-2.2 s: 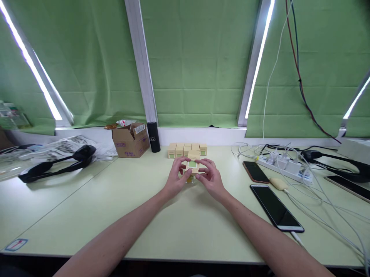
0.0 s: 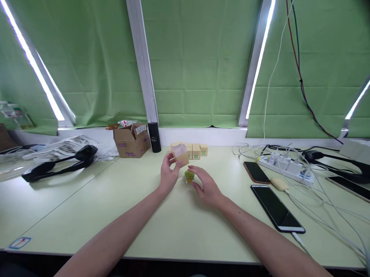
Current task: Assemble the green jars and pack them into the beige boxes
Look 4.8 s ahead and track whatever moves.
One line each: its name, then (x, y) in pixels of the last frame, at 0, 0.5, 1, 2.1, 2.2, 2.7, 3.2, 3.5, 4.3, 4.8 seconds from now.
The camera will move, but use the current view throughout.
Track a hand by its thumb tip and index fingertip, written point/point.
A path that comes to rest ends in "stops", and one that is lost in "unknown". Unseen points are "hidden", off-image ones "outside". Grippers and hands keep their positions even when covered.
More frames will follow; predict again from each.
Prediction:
small beige box with green label: (181, 156) (181, 163) (189, 173) (194, 180) stops
small green jar: (189, 177) (190, 178) (202, 175) (200, 165) (200, 165) (196, 173) (193, 177) stops
left hand: (180, 160)/(175, 155) (181, 166)/(177, 160) (187, 173)/(182, 163) (190, 171)/(193, 162) (188, 172)/(193, 162) (185, 174)/(192, 162) (185, 175)/(192, 163) (185, 174)/(192, 162) (187, 171)/(192, 162) (192, 175)/(192, 165)
right hand: (194, 184)/(187, 169) (194, 182)/(191, 167) (205, 178)/(203, 165) (202, 171)/(204, 158) (202, 171)/(204, 159) (201, 180)/(197, 171) (199, 175)/(196, 177) (198, 174)/(196, 177) (209, 165)/(207, 164) (202, 172)/(204, 166)

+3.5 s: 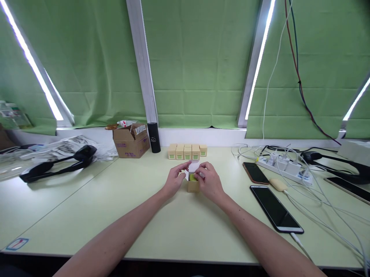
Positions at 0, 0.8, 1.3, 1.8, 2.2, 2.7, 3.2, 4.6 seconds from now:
left hand: (185, 175)/(192, 163) (186, 172)/(191, 162) (191, 175)/(191, 165) (191, 176)/(190, 166) (191, 175)/(187, 167) (191, 175)/(190, 175) (188, 173)/(190, 174) (190, 181)/(188, 183)
right hand: (198, 175)/(195, 177) (208, 166)/(206, 165) (201, 172)/(203, 166) (197, 173)/(200, 168) (196, 174)/(200, 168) (200, 175)/(198, 169) (198, 175)/(196, 173) (200, 181)/(200, 185)

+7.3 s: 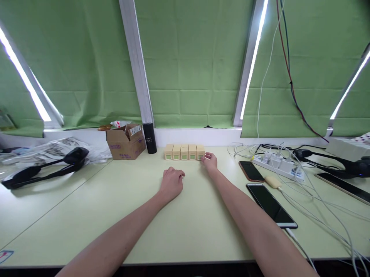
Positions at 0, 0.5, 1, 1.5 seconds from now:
right hand: (202, 157)/(205, 153) (202, 176)/(202, 168) (260, 203)/(270, 189) (257, 197)/(267, 185)

